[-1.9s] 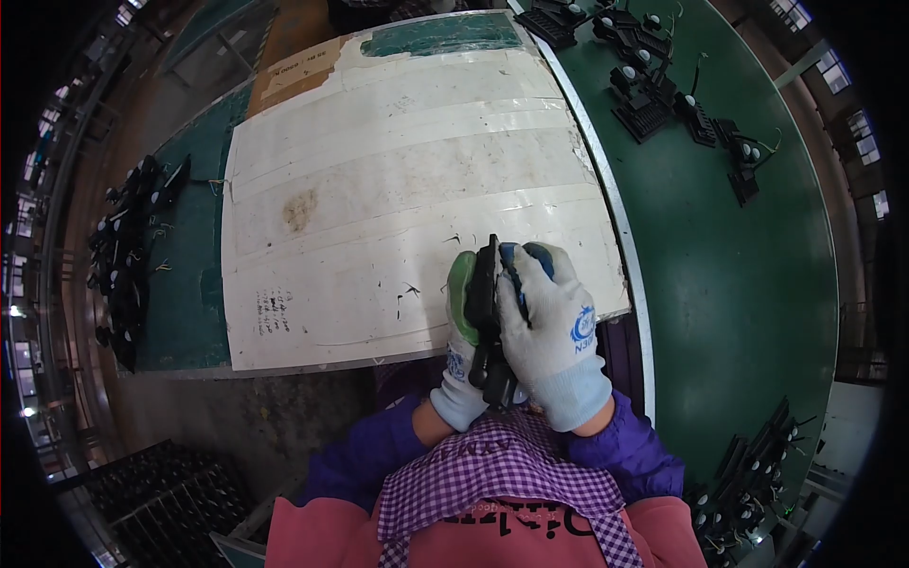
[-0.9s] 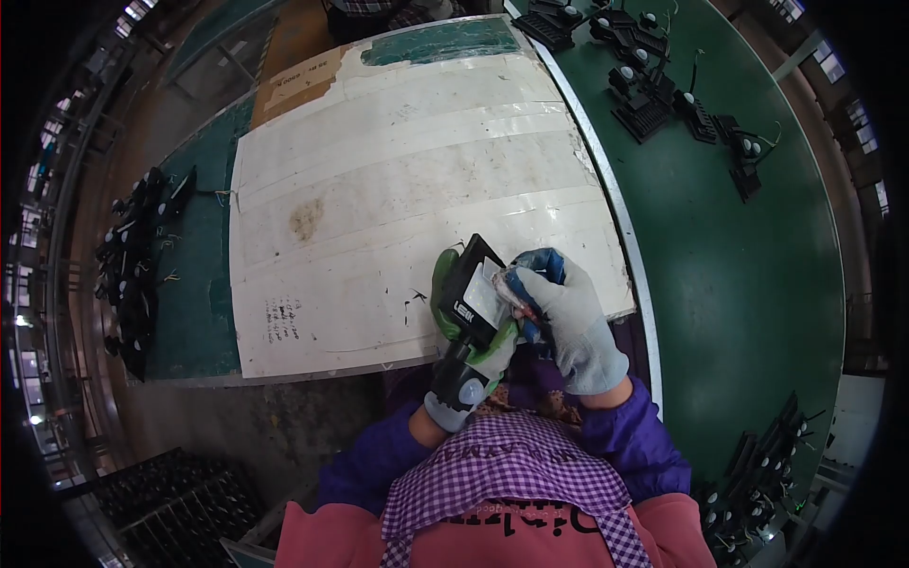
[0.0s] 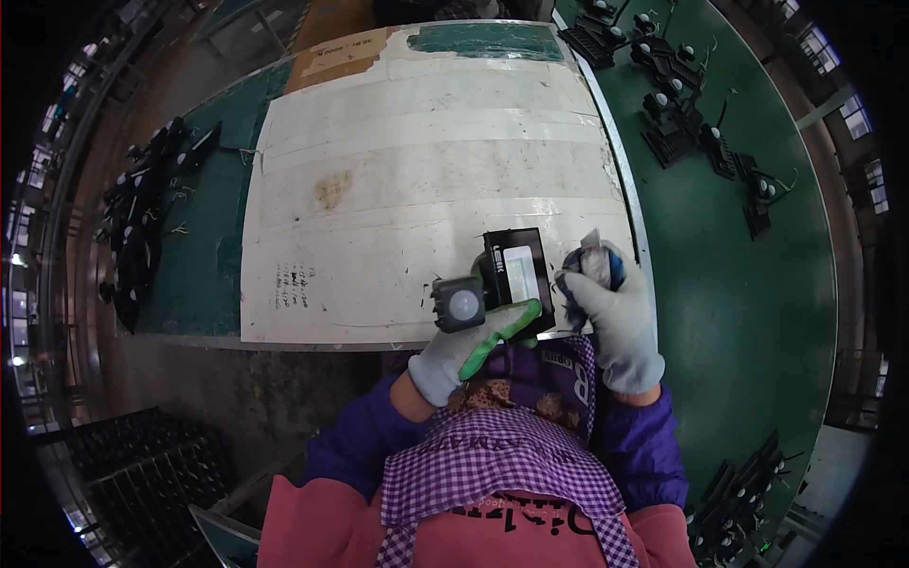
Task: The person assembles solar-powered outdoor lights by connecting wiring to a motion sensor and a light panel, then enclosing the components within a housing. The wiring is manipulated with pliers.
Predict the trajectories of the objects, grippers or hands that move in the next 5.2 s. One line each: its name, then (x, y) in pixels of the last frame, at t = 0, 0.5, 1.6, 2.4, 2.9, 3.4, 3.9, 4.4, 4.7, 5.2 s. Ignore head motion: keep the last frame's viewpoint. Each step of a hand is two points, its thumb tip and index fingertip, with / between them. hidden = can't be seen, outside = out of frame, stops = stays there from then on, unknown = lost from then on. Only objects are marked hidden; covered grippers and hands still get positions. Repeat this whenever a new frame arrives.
black floodlight with motion sensor: (504, 284) (562, 273) (591, 269) (573, 276) (574, 276) (578, 267) (558, 254) (572, 258) (571, 259) (580, 256)
metal scraper blade with blue rag: (588, 267) (627, 251) (668, 246) (613, 306) (584, 301) (673, 303) (600, 280) (663, 289) (658, 276) (682, 291)
left hand: (518, 312)/(534, 293) (520, 310)/(518, 250) (599, 311)/(595, 224) (579, 322)/(553, 228) (578, 319)/(550, 230) (597, 318)/(593, 269) (589, 310)/(589, 275) (587, 301)/(609, 276) (625, 301)/(641, 262) (624, 301)/(641, 263)
right hand: (564, 276)/(563, 266) (608, 255)/(585, 243) (675, 218)/(663, 226) (616, 310)/(613, 301) (596, 300)/(592, 277) (677, 293)/(672, 274) (596, 282)/(591, 259) (643, 281)/(629, 277) (637, 270)/(624, 263) (668, 269)/(652, 285)

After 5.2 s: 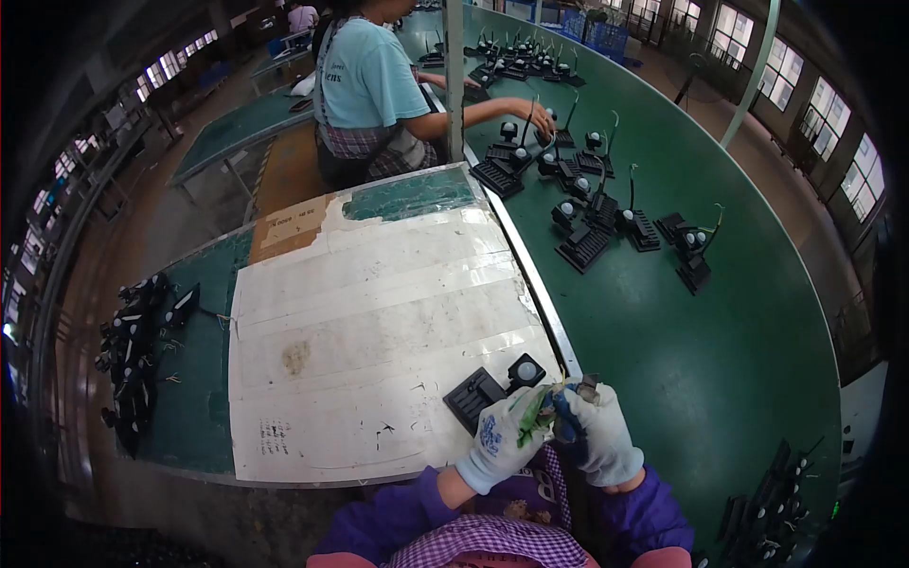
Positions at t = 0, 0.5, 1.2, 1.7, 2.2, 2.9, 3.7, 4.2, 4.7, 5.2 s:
black floodlight with motion sensor: (483, 395) (491, 377) (506, 368) (575, 371) (668, 349) hidden hidden hidden hidden hidden
pile of black floodlights: (138, 352) (138, 352) (138, 352) (138, 352) (138, 352) (138, 352) (138, 352) (138, 352) (153, 372) (153, 364)
metal scraper blade with blue rag: (577, 400) (576, 385) (567, 384) (560, 385) (694, 259) (373, 370) (265, 326) (123, 267) hidden hidden
left hand: (538, 417)/(545, 383) (541, 419)/(544, 388) (541, 415)/(541, 386) (515, 418)/(508, 384) (558, 416)/(565, 375) (225, 381)/(207, 367) (108, 438)/(101, 435) (90, 406)/(95, 403) (95, 370)/(101, 365) (99, 351)/(104, 345)
right hand: (557, 388)/(548, 403) (559, 382)/(552, 398) (549, 387)/(537, 384) (557, 397)/(552, 385) (679, 279)/(681, 279) (374, 371)/(358, 356) (265, 323)/(252, 316) (125, 269)/(121, 260) (135, 303)/(135, 297) (140, 310)/(139, 311)

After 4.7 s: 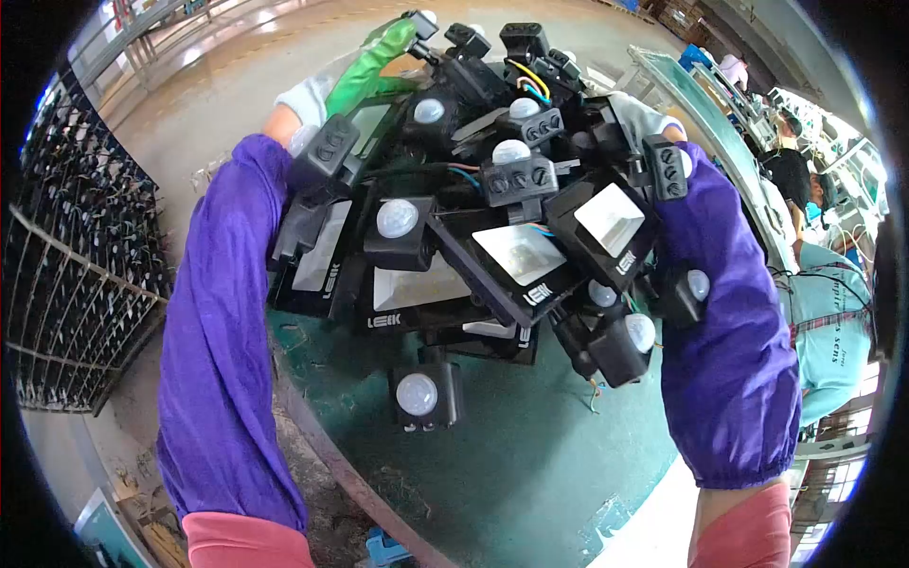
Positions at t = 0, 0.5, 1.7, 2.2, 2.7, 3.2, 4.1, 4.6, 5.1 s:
pile of black floodlights: (483, 213) (520, 234) (676, 502) (698, 507) (698, 513) (690, 514) (698, 522) stops
left hand: (377, 30)/(383, 39) (466, 36)/(465, 42) (712, 484)/(715, 451) (736, 490)/(740, 462) (772, 490)/(764, 443) (770, 492)/(761, 450) (722, 413)/(729, 418) unknown
right hand: (585, 109)/(580, 98) (596, 140)/(580, 127) (752, 449)/(749, 427) (798, 434)/(792, 426) (756, 402)/(746, 385) (752, 413)/(742, 398) unknown

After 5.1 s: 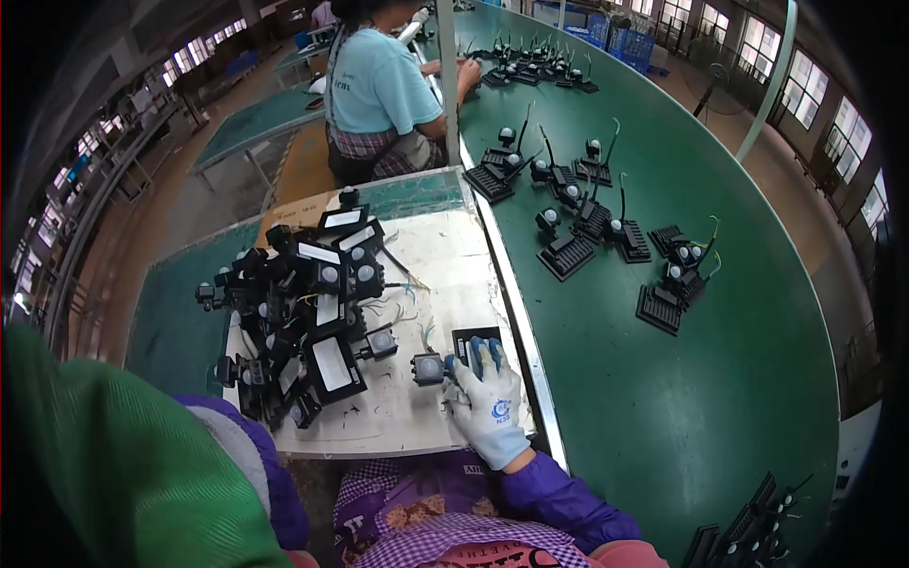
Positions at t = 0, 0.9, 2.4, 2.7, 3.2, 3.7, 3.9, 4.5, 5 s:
black floodlight with motion sensor: (466, 355) hidden (456, 363) (453, 370) (423, 409) (438, 378) (442, 383) (418, 397) (436, 383)
metal scraper blade with blue rag: hidden hidden hidden hidden hidden (518, 385) (508, 385) (531, 363) (528, 355)
left hand: (301, 421)/(259, 317) (74, 413)/(42, 369) (80, 416)/(63, 395) (81, 458)/(57, 435) (443, 414)/(444, 373) (431, 378)/(442, 369) (430, 386)/(445, 370) (395, 402)/(429, 363) (415, 380)/(440, 368)
right hand: (458, 390)/(455, 361) (465, 401)/(456, 366) (449, 376)/(454, 354) (457, 385)/(452, 353) (427, 439)/(419, 396) (527, 373)/(519, 374) (515, 371)/(507, 371) (533, 358)/(519, 359) (530, 349)/(518, 348)

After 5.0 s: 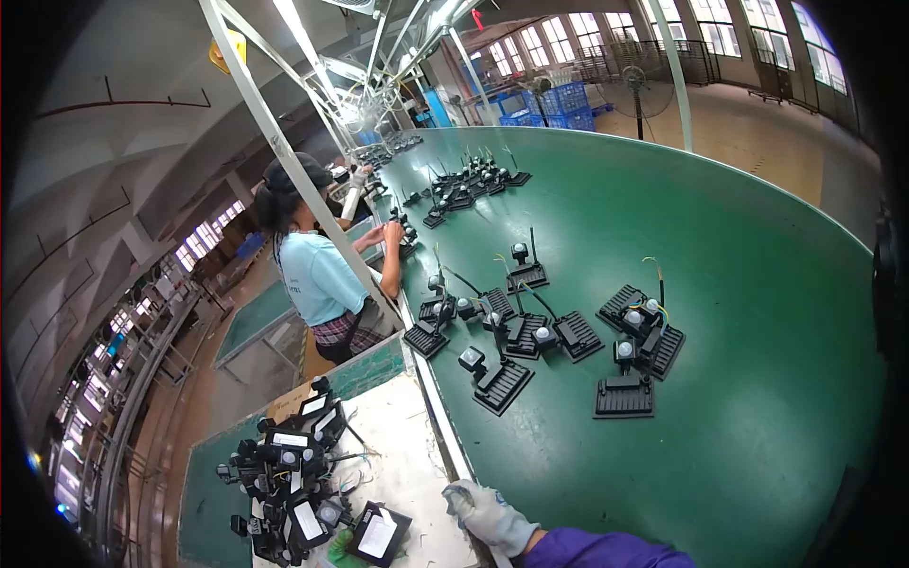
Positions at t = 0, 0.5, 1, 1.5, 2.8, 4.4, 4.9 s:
black floodlight with motion sensor: (372, 531) (372, 533) (372, 533) (376, 560) outside hidden outside
metal scraper blade with blue rag: (454, 500) (454, 499) (453, 498) hidden outside hidden (418, 557)
left hand: (342, 530)/(383, 519) (340, 529)/(376, 519) (345, 526)/(381, 523) (340, 549)/(387, 552) outside unknown
right hand: (449, 496)/(448, 494) (446, 499)/(449, 500) (445, 500)/(444, 497) (444, 498)/(449, 485) (383, 564)/(385, 553) unknown

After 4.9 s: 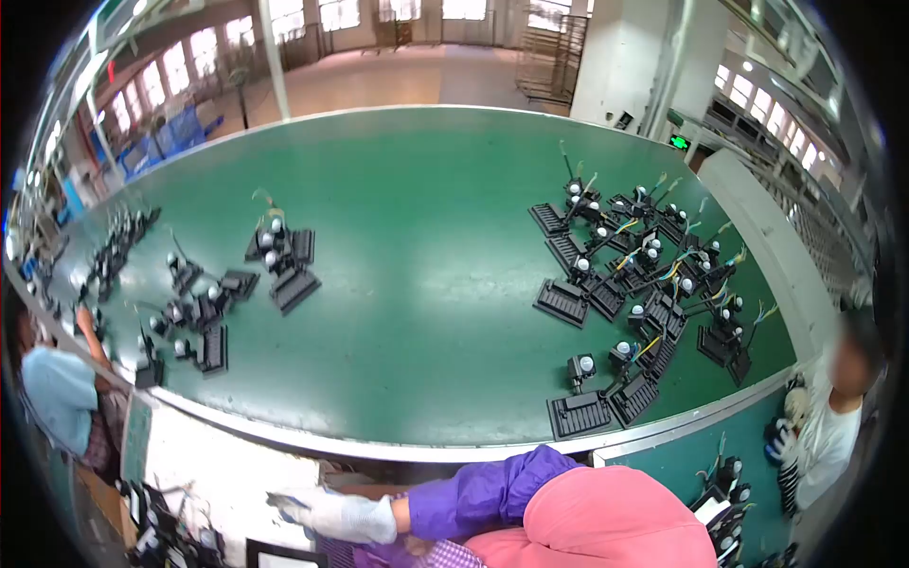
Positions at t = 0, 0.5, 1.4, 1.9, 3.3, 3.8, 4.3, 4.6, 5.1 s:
black floodlight with motion sensor: (281, 557) outside outside outside outside outside outside outside outside
metal scraper blade with blue rag: (284, 503) (303, 526) (299, 548) (304, 532) (274, 529) (273, 522) (280, 524) (279, 521) (288, 549)
left hand: outside/(282, 567) outside outside/(311, 554) outside/(326, 567) outside outside outside outside outside/(296, 565)
right hand: (295, 520)/(274, 503) (291, 522)/(302, 531) (281, 538)/(290, 537) (301, 531)/(304, 521) (273, 542)/(275, 539) (267, 533)/(277, 535) (281, 543)/(277, 536) (276, 539)/(277, 533) (277, 541)/(291, 549)

